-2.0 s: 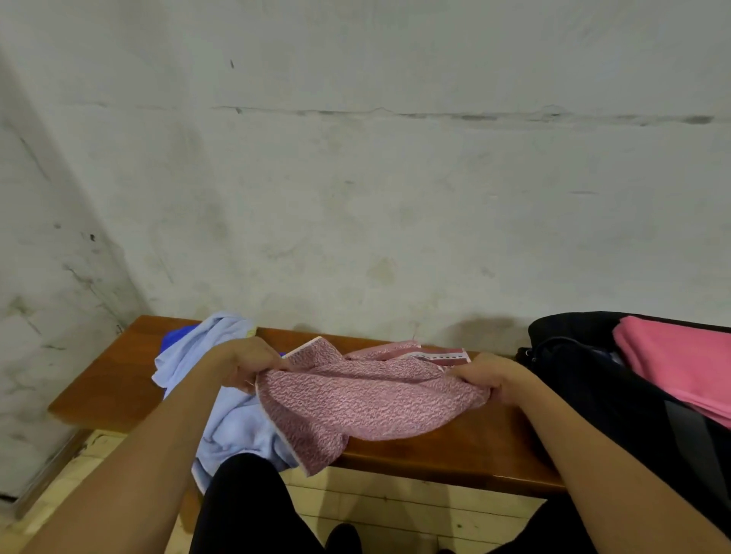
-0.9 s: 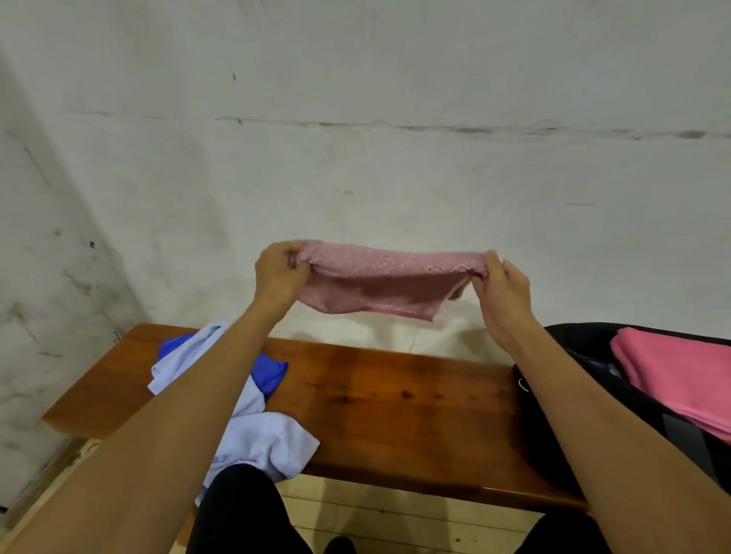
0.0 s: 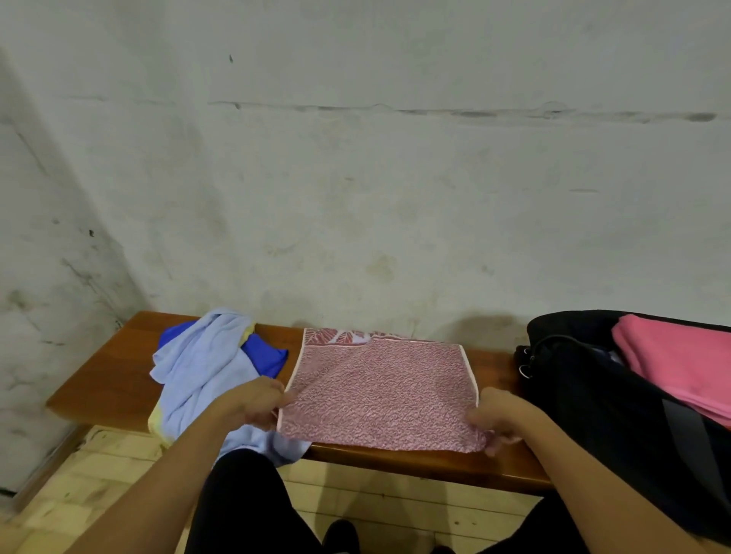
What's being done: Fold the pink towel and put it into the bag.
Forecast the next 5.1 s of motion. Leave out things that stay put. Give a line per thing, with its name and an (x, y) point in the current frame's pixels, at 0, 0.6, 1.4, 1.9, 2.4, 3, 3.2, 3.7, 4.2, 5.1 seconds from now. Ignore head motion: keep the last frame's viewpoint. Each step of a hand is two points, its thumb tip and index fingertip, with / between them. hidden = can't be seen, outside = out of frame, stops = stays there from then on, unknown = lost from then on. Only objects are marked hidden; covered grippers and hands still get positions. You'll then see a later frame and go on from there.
pink leaf-patterned towel: (380, 392) (386, 422) (390, 417) (397, 425) (397, 423) (397, 423) (398, 423) (399, 420) stops
left hand: (293, 396)/(287, 407) (282, 468)/(277, 473) (320, 412)/(313, 376) (337, 399)/(325, 397) (321, 345)/(322, 359) (336, 349)/(328, 360) (344, 351)/(344, 353) (339, 336)/(340, 343) (351, 337)/(351, 342) (344, 322)/(341, 326)

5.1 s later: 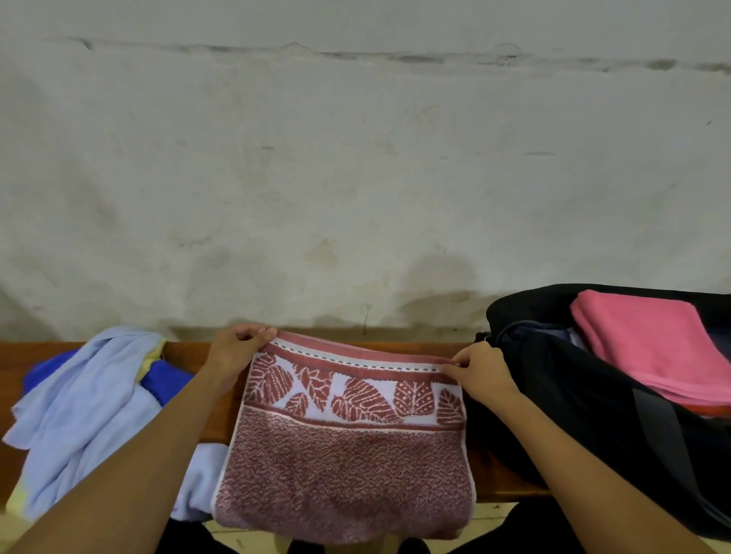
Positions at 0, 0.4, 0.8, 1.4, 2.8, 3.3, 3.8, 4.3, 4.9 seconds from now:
pink leaf-patterned towel: (347, 440) (342, 440) (338, 450) (337, 395) (338, 422) (337, 450) (339, 468) (333, 440) (337, 412)
left hand: (276, 332)/(273, 335) (246, 336)/(244, 334) (214, 357)/(209, 356) (203, 279)/(207, 274) (218, 502)/(220, 489) outside/(208, 542) outside/(206, 541) (207, 443)/(219, 442) (226, 365)/(232, 369)
right hand: (442, 368)/(446, 378) (446, 344)/(436, 356) (442, 352)/(437, 346) (459, 267)/(453, 269) (457, 488)/(453, 469) (481, 552)/(477, 536) (498, 546)/(492, 532) (446, 407)/(449, 410) (438, 356)/(432, 355)

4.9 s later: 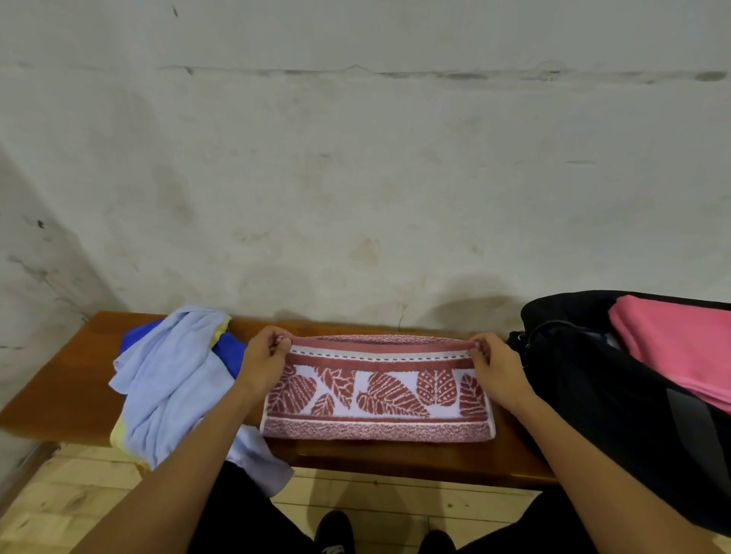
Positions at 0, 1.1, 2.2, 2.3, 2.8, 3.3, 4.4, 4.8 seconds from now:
left hand: (285, 339)/(289, 343) (292, 333)/(294, 335) (292, 336)/(299, 341) (290, 335)/(298, 342) (289, 331)/(287, 333) (288, 327)/(286, 326) (313, 331)/(303, 319) (373, 368)/(367, 336)
right hand: (473, 346)/(468, 346) (463, 339)/(457, 341) (457, 337)/(457, 345) (457, 337)/(455, 345) (465, 332)/(462, 336) (463, 319)/(463, 322) (433, 333)/(442, 313) (390, 372)/(396, 336)

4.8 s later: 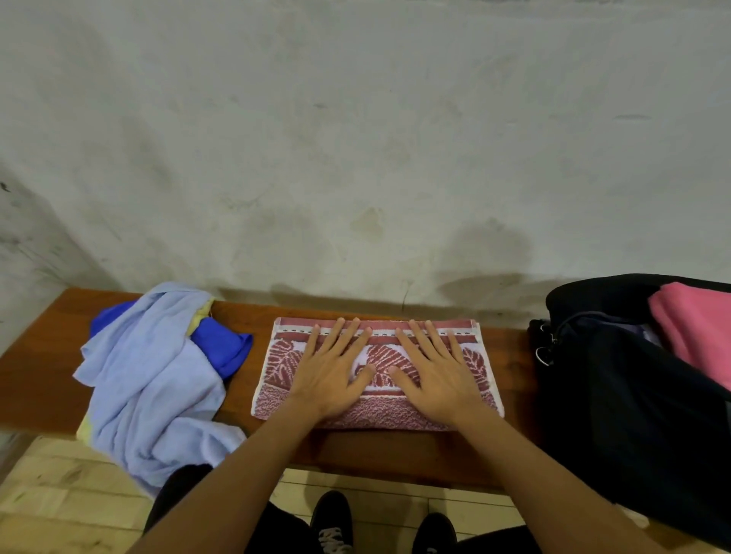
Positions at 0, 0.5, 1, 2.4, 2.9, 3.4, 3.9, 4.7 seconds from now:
pink leaf-patterned towel: (378, 375) (379, 375) (377, 376) (379, 373) (378, 368) (349, 369) (383, 381) (368, 360)
left hand: (373, 363)/(367, 323) (338, 359)/(329, 319) (320, 361)/(302, 319) (292, 345)/(289, 314) (291, 328)/(293, 297) (272, 313)/(275, 280) (348, 321)/(351, 260) (373, 415)/(385, 360)
right hand: (393, 366)/(400, 325) (420, 363)/(430, 322) (425, 364)/(441, 321) (375, 359)/(384, 324) (370, 361)/(377, 324) (335, 363)/(345, 327) (365, 312)/(344, 306) (383, 334)/(368, 323)

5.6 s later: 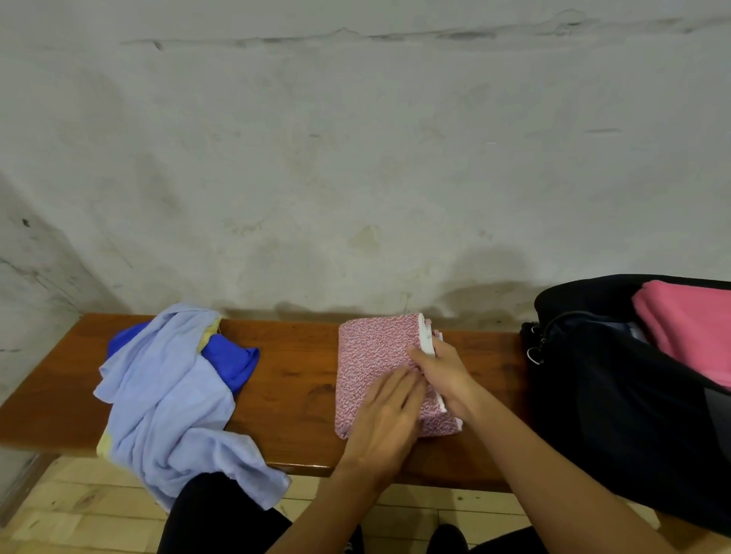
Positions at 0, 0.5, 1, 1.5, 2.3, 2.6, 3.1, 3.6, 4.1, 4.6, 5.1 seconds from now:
pink leaf-patterned towel: (388, 371) (395, 379) (393, 380) (391, 379) (395, 379) (397, 380) (394, 380) (396, 387) (423, 345) (577, 320) outside
left hand: (416, 438)/(423, 387) (359, 453)/(374, 393) (360, 414)/(379, 365) (391, 393)/(384, 356) (393, 370)/(375, 335) (395, 371)/(374, 336) (372, 371)/(351, 342) (369, 378)/(361, 369) (388, 327)/(380, 317) (530, 294)/(515, 282) (677, 288)/(653, 275)
right hand: (408, 348)/(406, 356) (421, 355)/(438, 321) (437, 367)/(424, 327) (405, 355)/(414, 319) (403, 371)/(414, 333) (405, 370)/(415, 333) (412, 371)/(446, 343) (411, 383)/(423, 389) (448, 342)/(465, 308) (603, 325)/(601, 310) outside

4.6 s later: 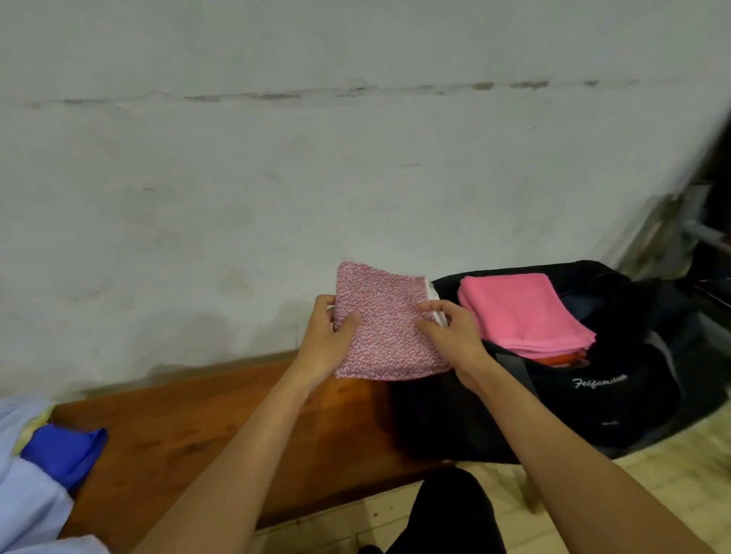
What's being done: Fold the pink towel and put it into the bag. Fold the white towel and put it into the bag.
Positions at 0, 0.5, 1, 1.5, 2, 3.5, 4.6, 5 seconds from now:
pink leaf-patterned towel: (386, 323) (495, 297) (535, 295) (527, 305) (552, 303) hidden hidden hidden
bluish-white towel: (25, 485) (25, 485) (25, 485) (25, 485) (25, 485) (25, 485) outside (17, 457)
left hand: (358, 308)/(347, 299) (462, 282)/(448, 275) (514, 296)/(491, 277) (506, 317)/(489, 291) (441, 270)/(444, 279) (24, 499)/(12, 459) (82, 373)/(116, 370) (162, 372)/(185, 375)
right hand: (420, 322)/(416, 310) (534, 296)/(515, 280) (578, 295)/(557, 282) (564, 305)/(549, 295) (476, 271)/(470, 280) (107, 410)/(109, 436) (45, 498)/(50, 450) unknown

